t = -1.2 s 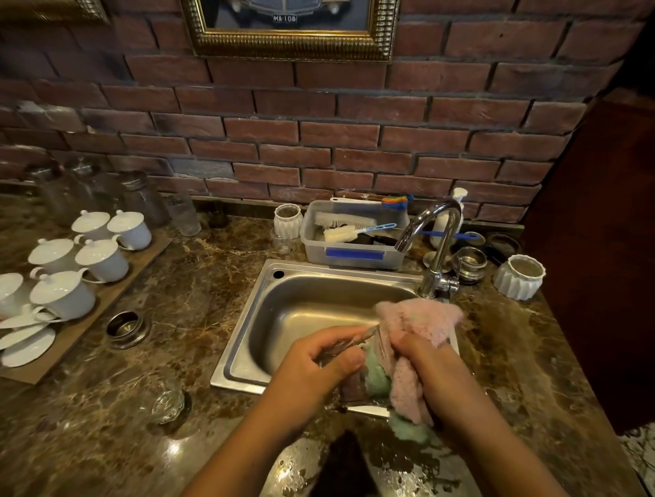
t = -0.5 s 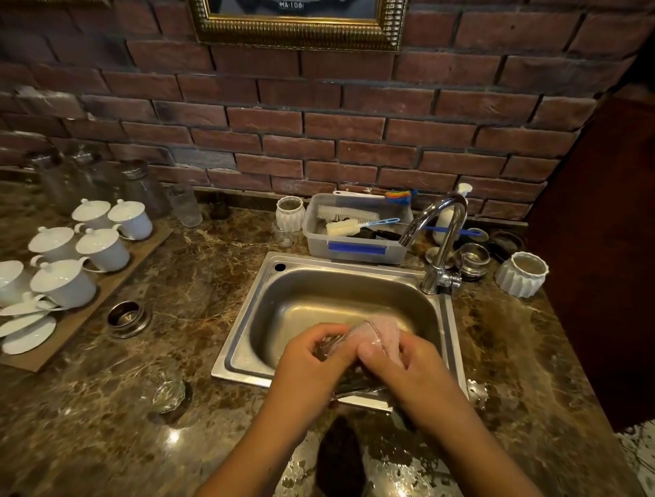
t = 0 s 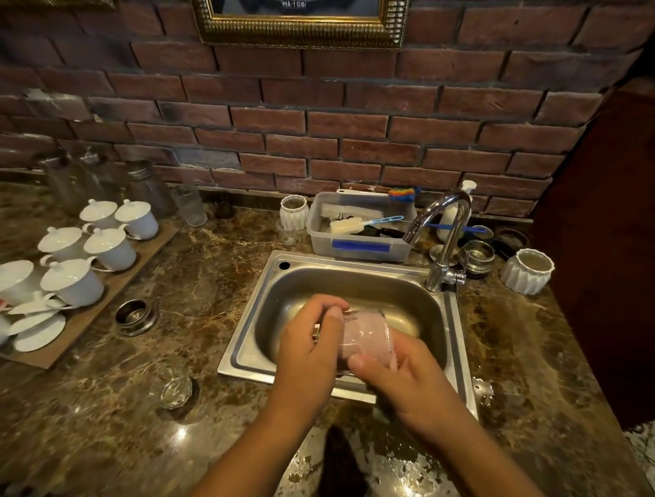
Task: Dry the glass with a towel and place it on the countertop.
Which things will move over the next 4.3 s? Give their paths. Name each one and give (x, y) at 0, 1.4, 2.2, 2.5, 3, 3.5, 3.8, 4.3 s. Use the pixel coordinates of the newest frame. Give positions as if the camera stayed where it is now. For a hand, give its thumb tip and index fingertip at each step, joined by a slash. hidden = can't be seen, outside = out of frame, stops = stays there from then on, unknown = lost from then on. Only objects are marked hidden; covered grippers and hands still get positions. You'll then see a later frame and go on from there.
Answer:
clear drinking glass: (358, 339) (355, 338) (339, 379) (344, 376) (325, 422) (292, 380) (271, 392) (247, 397)
pink and green towel: (366, 341) (355, 344) (333, 379) (337, 378) (321, 419) (297, 366) (298, 391) (264, 396)
left hand: (337, 306)/(356, 308) (330, 306)/(353, 316) (341, 331)/(360, 347) (336, 318)/(351, 360) (344, 373)/(361, 378) (320, 383)/(283, 333) (299, 419)/(263, 350) (263, 428)/(247, 377)
right hand: (348, 352)/(334, 335) (345, 352)/(328, 347) (323, 399)/(325, 399) (324, 394)/(327, 388) (324, 433)/(311, 412) (306, 388)/(298, 349) (302, 407)/(309, 365) (280, 401)/(283, 379)

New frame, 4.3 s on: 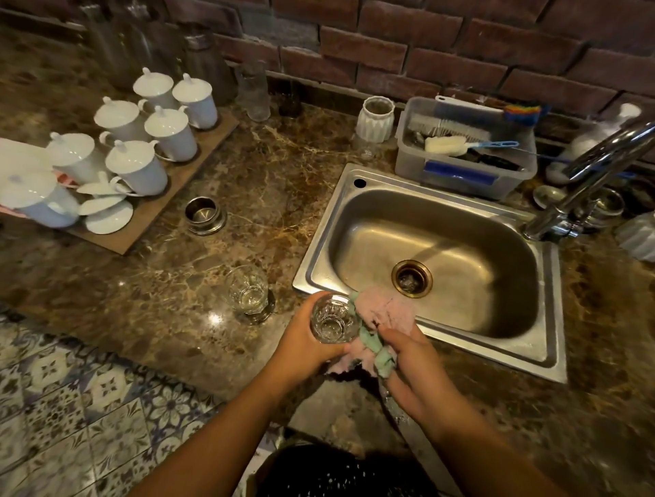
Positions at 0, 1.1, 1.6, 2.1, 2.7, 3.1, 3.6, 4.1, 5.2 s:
clear drinking glass: (334, 320) (328, 311) (329, 313) (329, 313) (329, 313) (325, 312) (321, 309) (320, 310) (22, 308)
pink and green towel: (377, 330) (371, 327) (431, 365) (469, 412) (465, 412) (433, 409) (433, 409) (433, 409) hidden
clear drinking glass: (249, 292) (249, 292) (249, 292) (249, 292) (249, 292) (249, 292) (255, 296) (262, 300) outside
left hand: (350, 352)/(334, 300) (343, 339)/(316, 279) (386, 329)/(393, 324) (426, 381)/(425, 371) (420, 376)/(417, 349) (364, 323)/(363, 311) (275, 317)/(291, 274) (257, 304)/(274, 271) outside
right hand: (377, 332)/(375, 309) (372, 326)/(371, 305) (428, 361)/(409, 331) (467, 399)/(461, 384) (464, 390)/(477, 379) (398, 340)/(403, 329) (303, 331)/(317, 283) (312, 324)/(312, 281) outside/(3, 281)

